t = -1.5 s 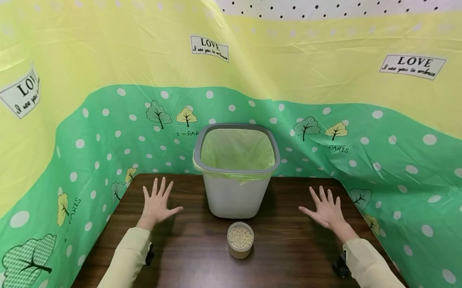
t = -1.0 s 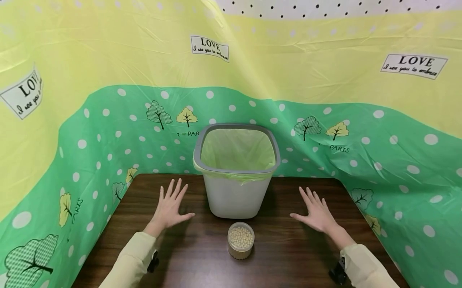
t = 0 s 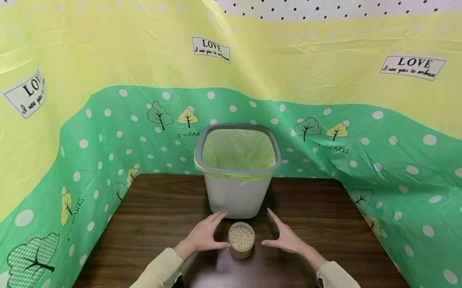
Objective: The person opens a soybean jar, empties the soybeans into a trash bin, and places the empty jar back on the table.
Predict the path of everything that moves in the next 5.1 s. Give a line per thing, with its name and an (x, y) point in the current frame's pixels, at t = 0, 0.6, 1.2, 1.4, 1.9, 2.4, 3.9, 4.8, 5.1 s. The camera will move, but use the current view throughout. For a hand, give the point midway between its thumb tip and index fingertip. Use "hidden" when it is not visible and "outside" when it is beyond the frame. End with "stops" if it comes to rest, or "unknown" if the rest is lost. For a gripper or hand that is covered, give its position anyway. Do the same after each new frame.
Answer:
clear plastic soybean jar: (241, 242) (241, 242) (240, 240) (240, 235) (244, 218) (246, 217) (245, 217) (249, 214) (250, 208)
round translucent jar lid: (241, 236) (241, 235) (240, 234) (240, 229) (240, 210) (242, 208) (242, 207) (247, 205) (247, 199)
left hand: (235, 229) (247, 237) (247, 237) (247, 231) (245, 212) (245, 208) (242, 206) (245, 203) (246, 200)
right hand: (273, 226) (255, 241) (248, 240) (249, 234) (252, 214) (253, 211) (251, 212) (256, 209) (257, 204)

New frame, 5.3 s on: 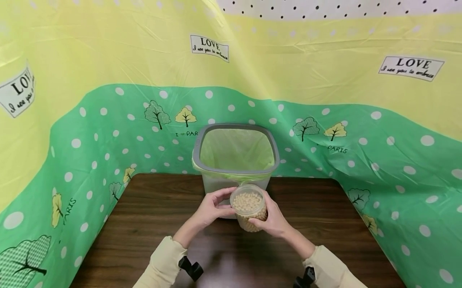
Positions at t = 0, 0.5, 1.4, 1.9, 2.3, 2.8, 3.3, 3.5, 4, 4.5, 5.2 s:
clear plastic soybean jar: (250, 210) (248, 208) (251, 210) (249, 208) (248, 216) (249, 217) (249, 208) (249, 206) (250, 206) (257, 205) (263, 209)
round translucent jar lid: (247, 200) (245, 199) (248, 200) (246, 200) (245, 207) (245, 207) (246, 200) (245, 198) (241, 194) (216, 194) (191, 216)
left hand: (244, 201) (244, 199) (244, 201) (246, 201) (245, 204) (245, 205) (246, 201) (246, 199) (241, 195) (216, 197) (191, 219)
right hand: (256, 205) (256, 203) (257, 205) (256, 206) (254, 210) (255, 211) (256, 204) (257, 202) (255, 205) (264, 204) (271, 208)

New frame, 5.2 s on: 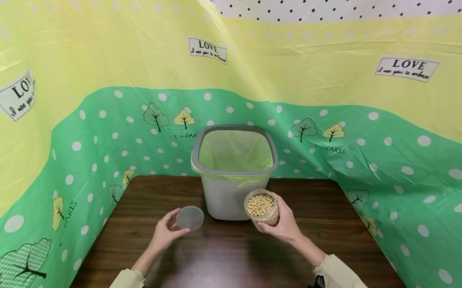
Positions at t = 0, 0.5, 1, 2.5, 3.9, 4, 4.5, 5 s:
clear plastic soybean jar: (262, 210) (263, 211) (265, 212) (276, 204) (280, 141) (278, 140) stops
round translucent jar lid: (190, 218) (185, 225) (186, 233) stops
left hand: (190, 221) (186, 227) (187, 236) (205, 159) unknown
right hand: (270, 209) (272, 210) (274, 211) (285, 203) (288, 140) stops

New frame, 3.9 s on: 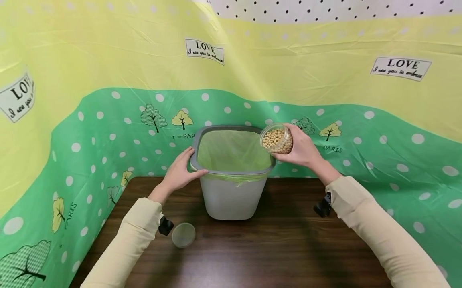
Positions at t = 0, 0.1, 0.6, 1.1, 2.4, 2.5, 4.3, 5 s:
clear plastic soybean jar: (277, 140) (275, 139) (272, 141) (273, 141) (270, 141) stops
right hand: (285, 139) (284, 139) (282, 141) (283, 141) (278, 142) (278, 142) stops

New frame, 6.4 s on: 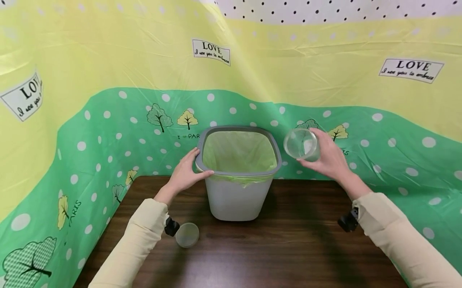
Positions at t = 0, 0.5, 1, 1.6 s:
clear plastic soybean jar: (302, 145) (309, 195) (292, 214) (290, 217)
right hand: (312, 146) (319, 193) (303, 213) (300, 217)

